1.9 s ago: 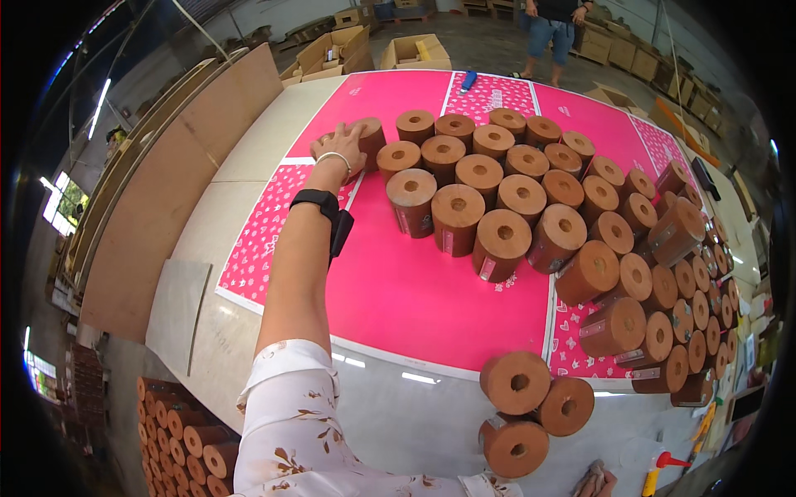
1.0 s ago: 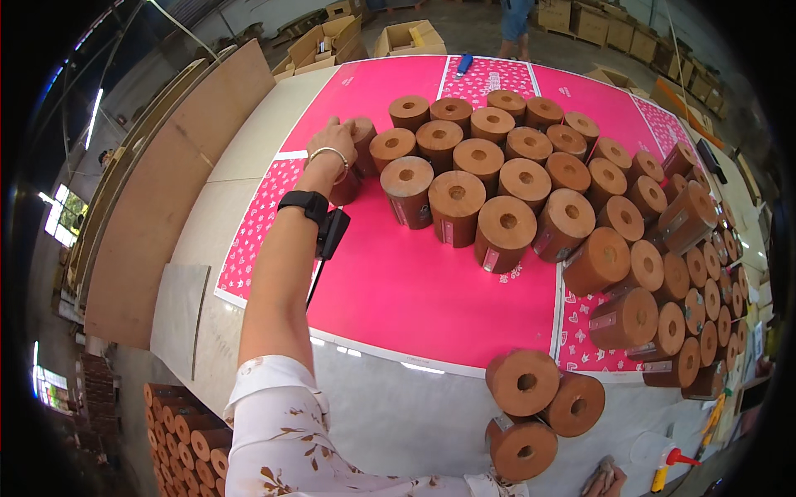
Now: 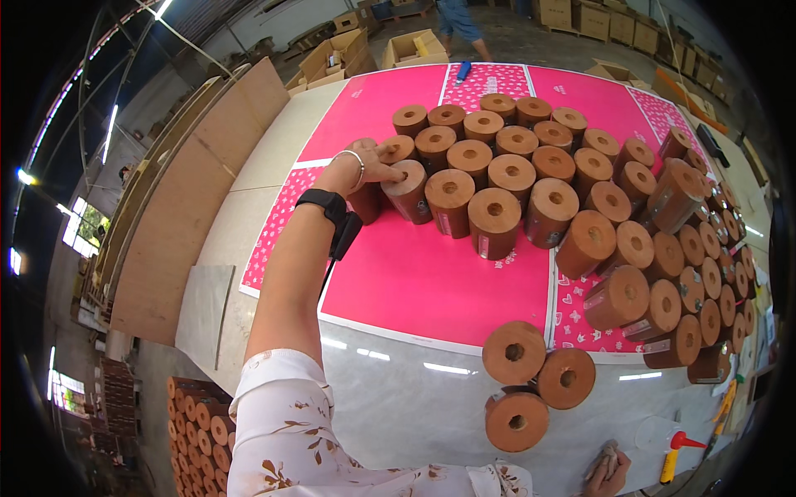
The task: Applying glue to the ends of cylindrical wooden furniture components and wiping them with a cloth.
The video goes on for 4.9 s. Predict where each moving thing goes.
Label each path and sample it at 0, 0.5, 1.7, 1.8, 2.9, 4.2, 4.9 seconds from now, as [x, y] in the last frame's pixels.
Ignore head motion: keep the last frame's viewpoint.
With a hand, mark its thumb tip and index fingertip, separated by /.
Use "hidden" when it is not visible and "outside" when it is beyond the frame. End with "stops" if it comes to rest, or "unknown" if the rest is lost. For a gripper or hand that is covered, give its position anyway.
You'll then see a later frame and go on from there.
small beige wiping cloth: [606, 458] [605, 460] [607, 460] [608, 459] [608, 447] [475, 465] [416, 477]
brown wooden cylinder with centre hole: [516, 420] [516, 420] [516, 420] [516, 420] [516, 403] [459, 452] [460, 444]
brown wooden cylinder with centre hole: [407, 191] [406, 192] [394, 250] [394, 257] [418, 372] stops
brown wooden cylinder with centre hole: [361, 198] [366, 199] [356, 256] [355, 264] [365, 345] stops
brown wooden cylinder with centre hole: [359, 152] [362, 151] [357, 192] [358, 200] [391, 292] stops
brown wooden cylinder with centre hole: [397, 152] [397, 151] [401, 206] [403, 212] [439, 321] stops
left hand: [402, 180]/[392, 148] [397, 180]/[390, 149] [383, 239]/[391, 198] [384, 246]/[393, 203] [523, 431]/[495, 374] [474, 466]/[450, 425] [470, 459]/[446, 424]
right hand: [604, 458]/[613, 451] [603, 460]/[613, 452] [607, 460]/[612, 452] [607, 458]/[612, 450] [609, 446]/[615, 438] [474, 468]/[468, 466] [432, 486]/[421, 483]

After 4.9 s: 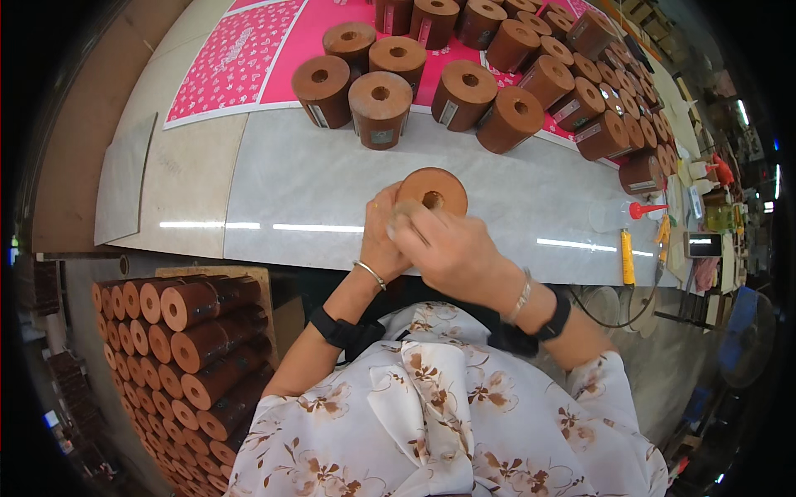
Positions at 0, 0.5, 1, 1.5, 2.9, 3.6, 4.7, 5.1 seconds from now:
small beige wiping cloth: [403, 220] [426, 264] [478, 196] [443, 171] [450, 183] [414, 206] [430, 199] [424, 214]
brown wooden cylinder with centre hole: [432, 201] [432, 200] [414, 193] [413, 203] [423, 210] [444, 191] [458, 192] [458, 198]
left hand: [438, 237]/[409, 189] [444, 232]/[408, 181] [423, 237]/[387, 174] [421, 244]/[385, 199] [427, 246]/[401, 200] [434, 248]/[406, 195] [432, 247]/[417, 197] [438, 252]/[417, 196]
right hand: [422, 234]/[413, 222] [440, 276]/[432, 264] [481, 198]/[484, 184] [425, 207]/[428, 191] [439, 210]/[439, 196] [429, 216]/[430, 203] [441, 217]/[439, 204] [437, 227]/[434, 216]

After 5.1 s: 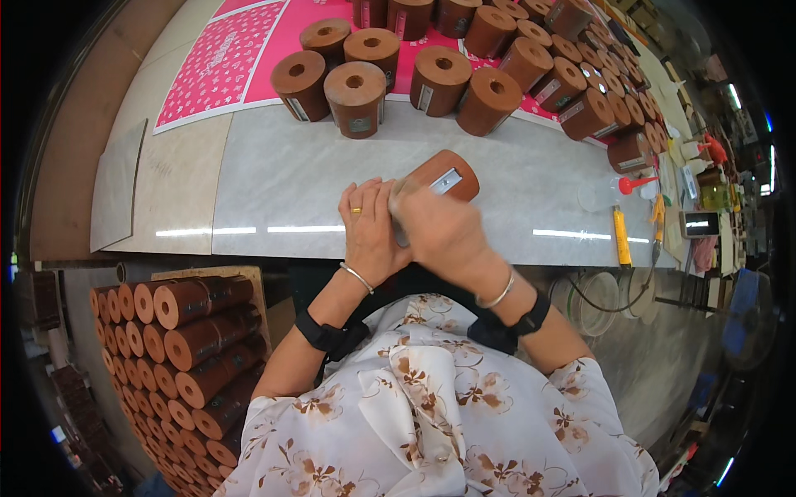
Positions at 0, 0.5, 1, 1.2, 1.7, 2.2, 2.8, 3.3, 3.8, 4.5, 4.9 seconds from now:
small beige wiping cloth: [400, 196] [457, 155] [459, 174] [492, 161] [429, 183] [405, 166] [459, 157] [450, 158] [519, 198] hidden hidden
brown wooden cylinder with centre hole: [442, 184] [439, 203] [424, 215] [430, 196] [443, 184] [441, 188] [440, 193] [437, 188] [457, 167] [429, 160] hidden
left hand: [421, 236]/[395, 181] [422, 240]/[416, 191] [421, 251]/[407, 177] [436, 233]/[410, 159] [450, 225]/[425, 165] [448, 226]/[425, 170] [456, 226]/[423, 166] [452, 220]/[425, 163] [471, 209]/[431, 147] [449, 191]/[402, 139] [415, 176]/[383, 149]
right hand: [415, 208]/[411, 197] [452, 173]/[455, 169] [460, 169]/[463, 168] [485, 162]/[486, 160] [435, 209]/[431, 192] [428, 190]/[422, 180] [463, 167]/[459, 149] [452, 187]/[448, 169] [519, 191]/[516, 187] [427, 178]/[432, 174] [379, 195]/[384, 188]

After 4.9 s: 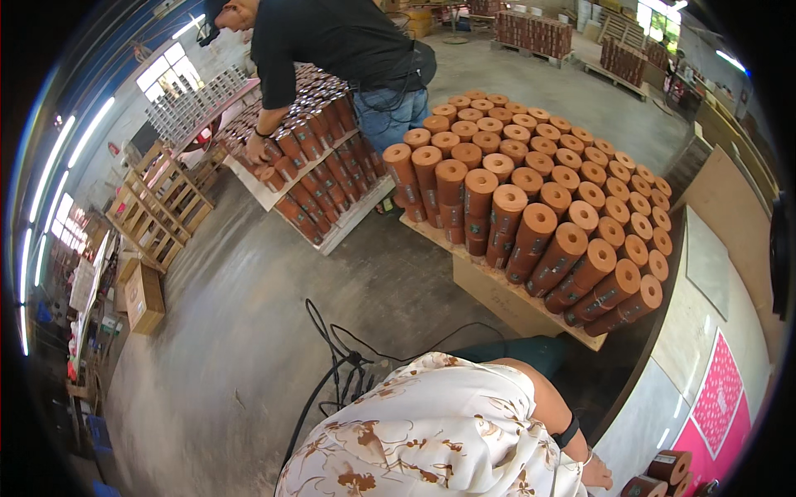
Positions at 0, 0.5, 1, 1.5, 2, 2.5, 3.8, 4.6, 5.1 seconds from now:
brown wooden cylinder with centre hole: hidden hidden hidden outside outside outside [694, 318] [632, 177] [715, 329]
left hand: outside/[605, 490] outside/[602, 492] outside outside outside outside [650, 350]/[666, 306] [621, 200]/[601, 172] [685, 342]/[688, 309]
right hand: [588, 477]/[587, 481] [588, 477]/[587, 481] [585, 487]/[583, 491] [580, 495]/outside outside outside outside outside outside

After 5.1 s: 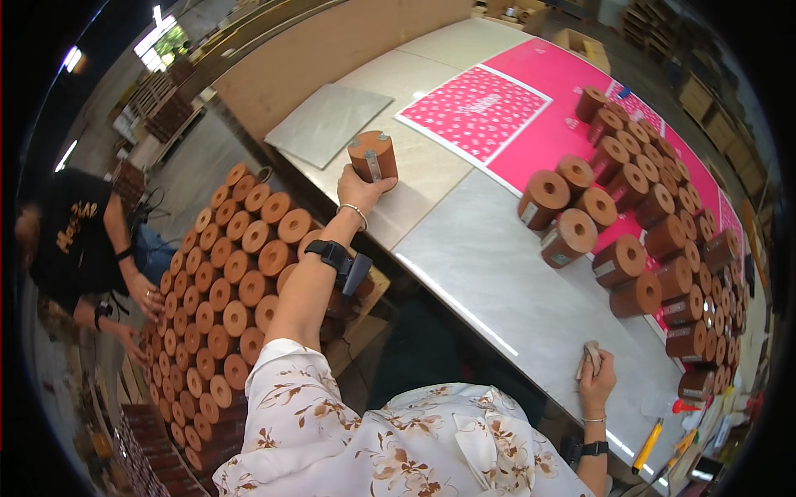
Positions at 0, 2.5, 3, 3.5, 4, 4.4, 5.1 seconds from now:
small beige wiping cloth: [590, 358] [582, 295] [597, 309] [582, 348] [601, 320] [572, 292] [592, 366]
brown wooden cylinder with centre hole: [373, 158] [412, 153] stops
brown wooden cylinder with centre hole: [568, 237] [565, 328] [573, 325] [575, 325] [572, 325] [565, 325] [579, 332]
left hand: [394, 180]/[360, 169] [551, 365]/[577, 318] [561, 353]/[573, 301] [557, 352]/[572, 301] [556, 353]/[571, 301] [552, 355]/[573, 309] [562, 360]/[574, 308]
right hand: [592, 360]/[597, 352] [579, 319]/[581, 305] [589, 323]/[595, 304] [580, 354]/[587, 338] [596, 330]/[603, 317] [563, 315]/[568, 298] [584, 384]/[588, 370]

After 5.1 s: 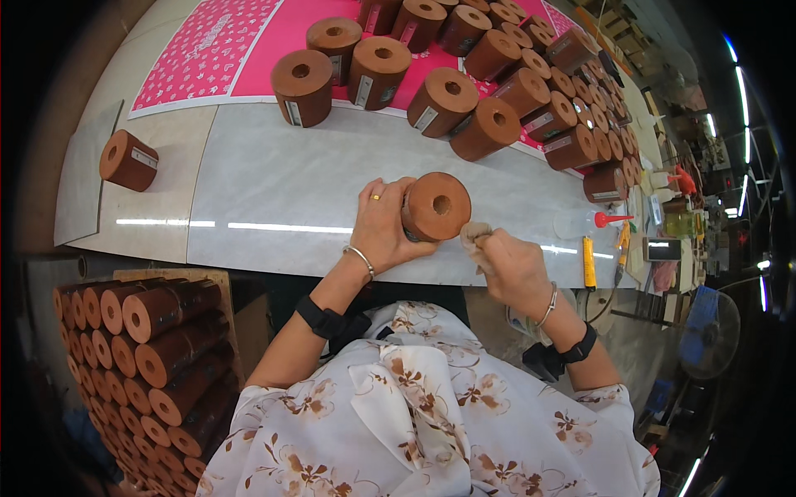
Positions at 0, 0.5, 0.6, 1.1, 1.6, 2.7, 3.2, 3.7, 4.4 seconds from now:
small beige wiping cloth: [475, 237] [442, 223] [421, 189] [428, 172] [449, 178] [463, 201] [387, 201] [450, 173] [382, 221]
brown wooden cylinder with centre hole: [435, 207] [434, 205] [427, 206] [424, 209] [430, 209] [404, 186] [400, 186] [410, 202] [420, 204]
left hand: [436, 243]/[414, 182] [435, 243]/[412, 181] [433, 242]/[412, 182] [435, 240]/[415, 180] [433, 242]/[414, 180] [408, 220]/[372, 163] [391, 232]/[354, 182] [401, 244]/[374, 192] [405, 250]/[374, 196]
right hand: [478, 260]/[473, 246] [440, 236]/[440, 227] [429, 216]/[426, 201] [429, 204]/[428, 183] [449, 197]/[448, 177] [467, 202]/[473, 191] [400, 212]/[405, 190] [434, 194]/[435, 174] [395, 230]/[396, 215]

